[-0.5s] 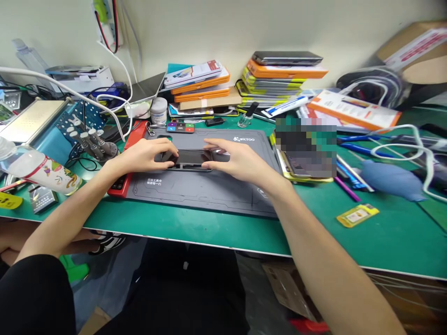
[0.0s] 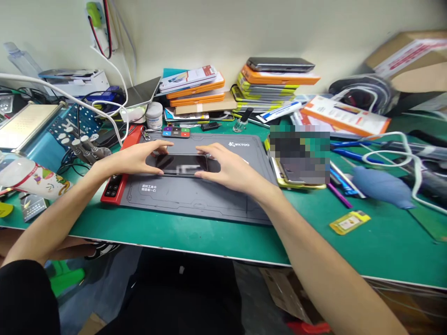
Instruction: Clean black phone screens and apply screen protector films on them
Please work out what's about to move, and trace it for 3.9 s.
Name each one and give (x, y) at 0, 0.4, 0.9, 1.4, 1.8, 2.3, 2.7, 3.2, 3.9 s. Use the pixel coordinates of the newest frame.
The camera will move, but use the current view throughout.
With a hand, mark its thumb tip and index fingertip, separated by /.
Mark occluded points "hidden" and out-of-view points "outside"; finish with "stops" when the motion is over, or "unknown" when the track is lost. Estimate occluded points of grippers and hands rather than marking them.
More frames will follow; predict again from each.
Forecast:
left hand: (163, 174)/(172, 145) (166, 176)/(171, 143) (165, 178)/(169, 146) (164, 180)/(169, 145) (165, 179)/(169, 145) (164, 178)/(168, 146) (165, 176)/(166, 145) (165, 177)/(166, 146) (164, 179)/(163, 157)

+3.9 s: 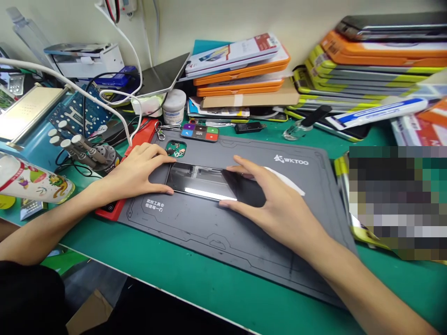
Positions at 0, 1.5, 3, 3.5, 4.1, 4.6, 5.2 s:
white cleaning cloth: (286, 181) (286, 181) (286, 181) (286, 181) (286, 181) (252, 175) (172, 180)
left hand: (173, 193)/(176, 162) (172, 193)/(175, 166) (172, 187)/(175, 161) (173, 191)/(180, 149) (157, 168)/(137, 184) (156, 162)/(137, 179) (164, 144)/(147, 158)
right hand: (220, 200)/(231, 157) (220, 200)/(228, 159) (221, 197)/(226, 161) (221, 198)/(226, 167) (288, 203)/(300, 161) (256, 174)/(253, 174) (176, 187)/(172, 185)

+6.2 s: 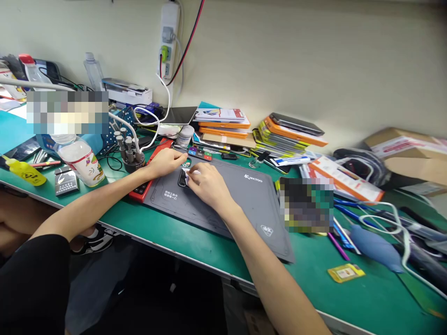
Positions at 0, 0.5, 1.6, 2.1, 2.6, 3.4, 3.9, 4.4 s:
white cleaning cloth: (190, 173) (181, 184) (180, 181) (180, 176) (181, 181) (182, 174) stops
right hand: (188, 181)/(185, 184) (184, 184)/(181, 188) (182, 182)/(177, 182) (183, 180)/(180, 178) stops

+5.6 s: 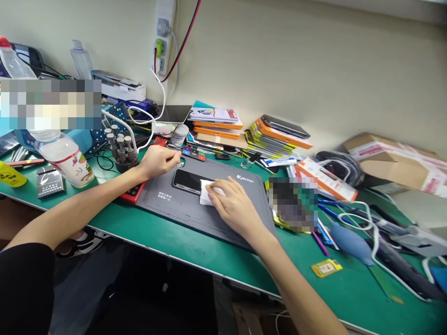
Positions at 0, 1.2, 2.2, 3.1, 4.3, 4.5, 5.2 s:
white cleaning cloth: (207, 193) (217, 193) (208, 197) (214, 194) (212, 191) stops
left hand: (180, 154)/(166, 166) (184, 161)/(170, 172) (184, 160)/(170, 171) (184, 162)/(178, 166) (177, 159)/(168, 168) stops
right hand: (211, 194)/(204, 188) (225, 199)/(214, 189) (215, 202)/(205, 197) (215, 197)/(211, 191) (214, 192)/(209, 188) (213, 192)/(208, 186) (218, 190)/(210, 186)

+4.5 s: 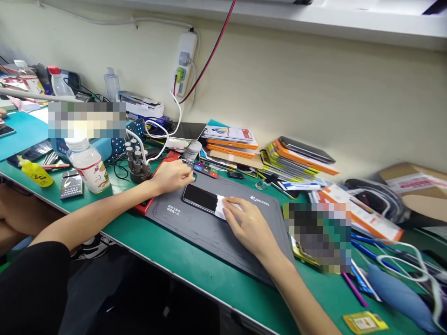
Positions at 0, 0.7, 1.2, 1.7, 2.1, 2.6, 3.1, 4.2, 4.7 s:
white cleaning cloth: (222, 207) (224, 209) (225, 208) (225, 207) (199, 196) (223, 209) (206, 194) (206, 208) (209, 216)
right hand: (225, 211)/(220, 203) (231, 209)/(222, 204) (234, 207)/(224, 207) (228, 210)/(220, 202) (200, 201)/(195, 190) (228, 215)/(221, 201) (211, 199)/(206, 188) (205, 224)/(197, 204) (215, 225)/(204, 207)

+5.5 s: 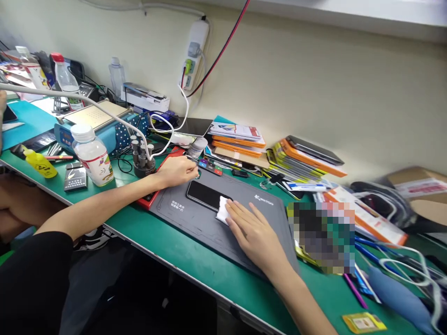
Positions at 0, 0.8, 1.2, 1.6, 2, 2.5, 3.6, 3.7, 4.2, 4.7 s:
white cleaning cloth: (223, 209) (235, 208) (230, 205) (198, 184) (196, 185) (199, 188) (256, 203) (255, 200) (266, 195) (266, 195)
left hand: (195, 168)/(186, 175) (198, 167)/(190, 174) (192, 157)/(192, 160) (189, 155)/(192, 156) (189, 155)/(193, 158) (189, 155)/(193, 158) (200, 178)/(201, 176) (200, 179)/(201, 180) (196, 173)/(195, 174) (197, 176)/(194, 176)
right hand: (229, 218)/(222, 200) (243, 216)/(236, 210) (237, 216)/(228, 205) (194, 191)/(191, 183) (197, 189)/(193, 182) (204, 188)/(198, 182) (260, 197)/(254, 194) (260, 198)/(253, 192) (240, 203)/(232, 195) (241, 205)/(235, 198)

